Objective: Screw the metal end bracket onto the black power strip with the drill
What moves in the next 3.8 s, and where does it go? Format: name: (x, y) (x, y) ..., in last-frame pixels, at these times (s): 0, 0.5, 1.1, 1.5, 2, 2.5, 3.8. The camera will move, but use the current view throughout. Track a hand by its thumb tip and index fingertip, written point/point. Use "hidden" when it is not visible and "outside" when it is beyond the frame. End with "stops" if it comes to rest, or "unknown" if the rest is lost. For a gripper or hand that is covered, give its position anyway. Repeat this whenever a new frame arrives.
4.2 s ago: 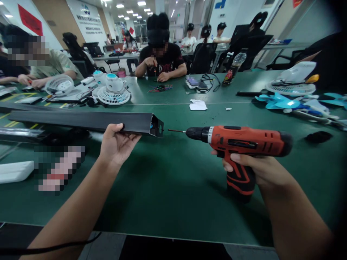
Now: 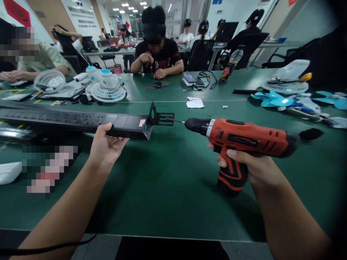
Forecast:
left hand: (113, 126)/(111, 122) (114, 122)/(114, 119) (111, 122)/(112, 118) (109, 121)/(110, 118) (106, 122)/(111, 118) (96, 118)/(111, 115) (90, 120)/(113, 112)
right hand: (221, 149)/(215, 143) (225, 150)/(218, 141) (224, 149)/(220, 137) (225, 149)/(220, 136) (225, 149)/(221, 134) (223, 151)/(218, 136) (230, 157)/(212, 143)

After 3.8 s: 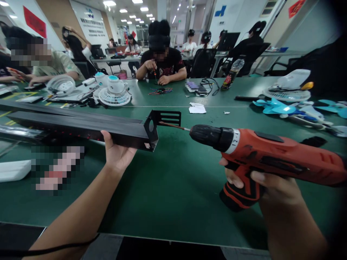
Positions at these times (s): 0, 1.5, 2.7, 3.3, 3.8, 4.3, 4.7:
orange and black cordless drill: (266, 159) (260, 157) (265, 158) (263, 157) (261, 157) (266, 156) (270, 150)
left hand: (101, 124)/(122, 117) (101, 125)/(124, 118) (115, 127)/(129, 122) stops
right hand: (250, 170)/(229, 154) (243, 170)/(217, 160) (253, 173)/(229, 161) (250, 171)/(227, 162) (248, 171)/(228, 159) (247, 176)/(230, 155) (269, 162)/(236, 154)

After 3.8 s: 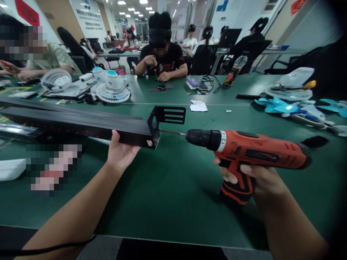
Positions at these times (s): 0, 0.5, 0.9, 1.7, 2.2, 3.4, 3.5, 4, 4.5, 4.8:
orange and black cordless drill: (252, 153) (257, 152) (260, 147) (254, 152) (247, 155) stops
right hand: (240, 167)/(222, 155) (238, 171)/(224, 151) (258, 158)/(229, 150) (238, 169)/(224, 151) (231, 169)/(220, 155) (250, 180)/(221, 142) (237, 177)/(218, 151) (230, 175)/(216, 160) (231, 174)/(215, 152) (232, 174)/(214, 144)

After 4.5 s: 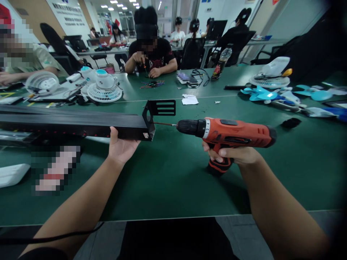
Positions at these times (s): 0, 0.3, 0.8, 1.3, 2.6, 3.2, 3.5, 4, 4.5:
right hand: (218, 153)/(205, 137) (219, 154)/(203, 131) (222, 155)/(206, 119) (218, 153)/(206, 140) (217, 155)/(204, 141) (220, 156)/(208, 147) (220, 157)/(204, 145) (221, 158)/(206, 147) (220, 158)/(209, 150)

